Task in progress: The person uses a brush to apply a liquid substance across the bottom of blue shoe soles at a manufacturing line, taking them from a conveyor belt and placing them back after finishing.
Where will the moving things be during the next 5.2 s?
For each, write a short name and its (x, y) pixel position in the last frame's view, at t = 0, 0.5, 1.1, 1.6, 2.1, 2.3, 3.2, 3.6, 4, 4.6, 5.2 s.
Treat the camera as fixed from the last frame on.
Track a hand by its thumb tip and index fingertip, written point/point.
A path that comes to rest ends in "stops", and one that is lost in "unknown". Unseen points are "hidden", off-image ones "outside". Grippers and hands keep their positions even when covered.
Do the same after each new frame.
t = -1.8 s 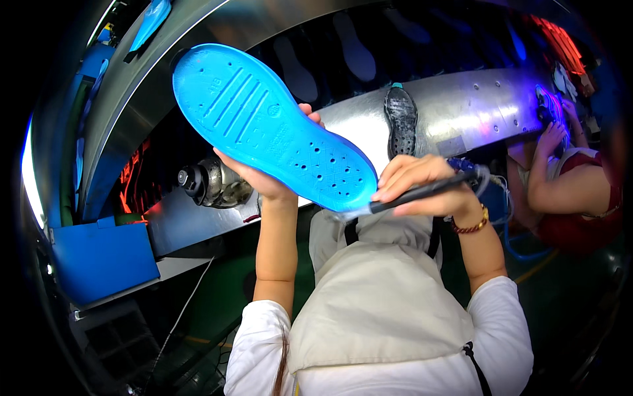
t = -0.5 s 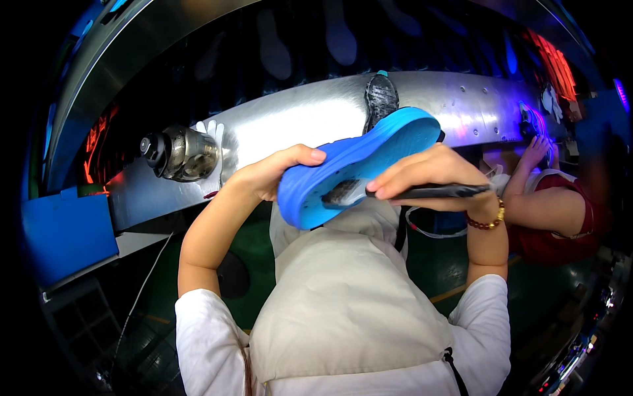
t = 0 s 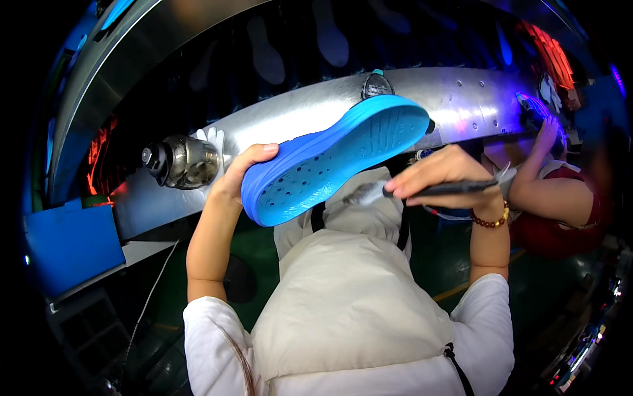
blue shoe sole: (334, 158) (312, 148) (303, 148) (276, 128) (267, 98) (308, 76) (355, 89) (360, 163) (341, 160) (323, 124) outside
black-handled brush: (420, 189) (389, 155) (384, 171) (383, 222) (386, 170) (358, 189) (385, 212) (405, 215) (437, 180) (389, 183) (417, 149)
left hand: (271, 144)/(301, 150) (260, 115)/(323, 104) (239, 120)/(303, 95) (200, 118)/(263, 72) (177, 81)/(240, 46) (224, 140)/(288, 86) (270, 87)/(326, 88) (326, 138)/(341, 149) (308, 150)/(318, 154) (266, 129)/(300, 128) outside
right hand: (410, 198)/(400, 187) (380, 162)/(375, 149) (362, 188)/(358, 181) (370, 226)/(361, 214) (394, 178)/(382, 159) (365, 194)/(358, 174) (367, 227)/(358, 218) (396, 218)/(383, 213) (423, 190)/(413, 177) (396, 174)/(386, 163) (425, 147)/(416, 139)

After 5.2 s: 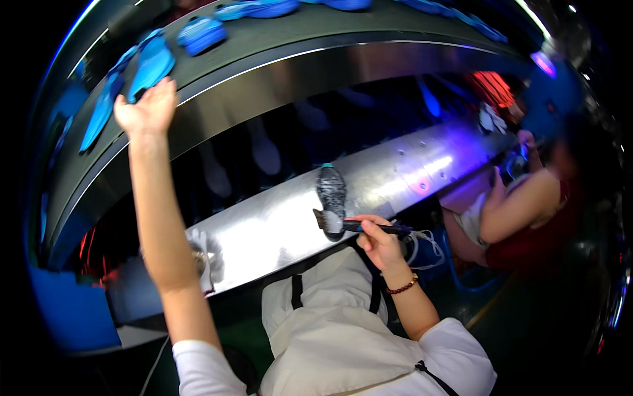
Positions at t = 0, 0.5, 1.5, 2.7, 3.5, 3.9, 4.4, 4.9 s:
blue shoe sole: (151, 67) (128, 79) stops
blue shoe sole: (202, 35) (197, 33) (205, 83) (303, 243) (286, 240) (253, 223) (213, 211) (251, 176)
black-handled brush: (358, 226) (352, 231) (372, 219) (291, 216) (318, 228) (322, 265) (326, 249) (307, 256)
left hand: (123, 93)/(155, 80) (212, 39)/(193, 37) (157, 138)/(163, 127) (255, 238)/(300, 219) (229, 237)/(282, 216) (201, 233)/(267, 199) (166, 232)/(215, 179) (205, 241)/(252, 200)
right hand: (364, 222)/(356, 218) (354, 227)/(347, 224) (364, 211)/(357, 209) (287, 218)/(283, 208) (306, 248)/(296, 236) (314, 275)/(301, 264) (322, 271)/(310, 255) (313, 267)/(301, 250)

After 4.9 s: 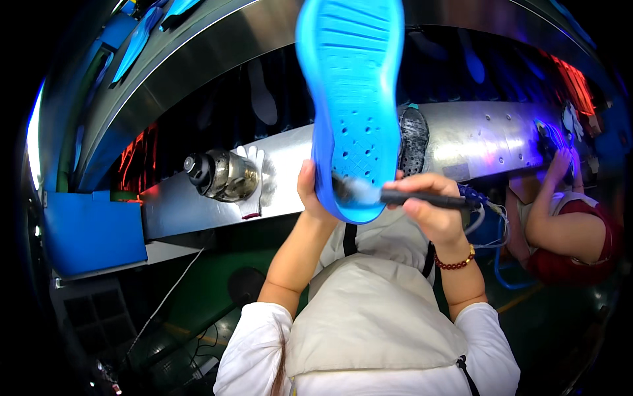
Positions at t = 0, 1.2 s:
blue shoe sole: (353, 99) (375, 190)
black-handled brush: (405, 197) (436, 201)
left hand: (292, 159)/(348, 124) (327, 175)/(350, 181)
right hand: (409, 209)/(401, 189) (429, 221)/(419, 211)

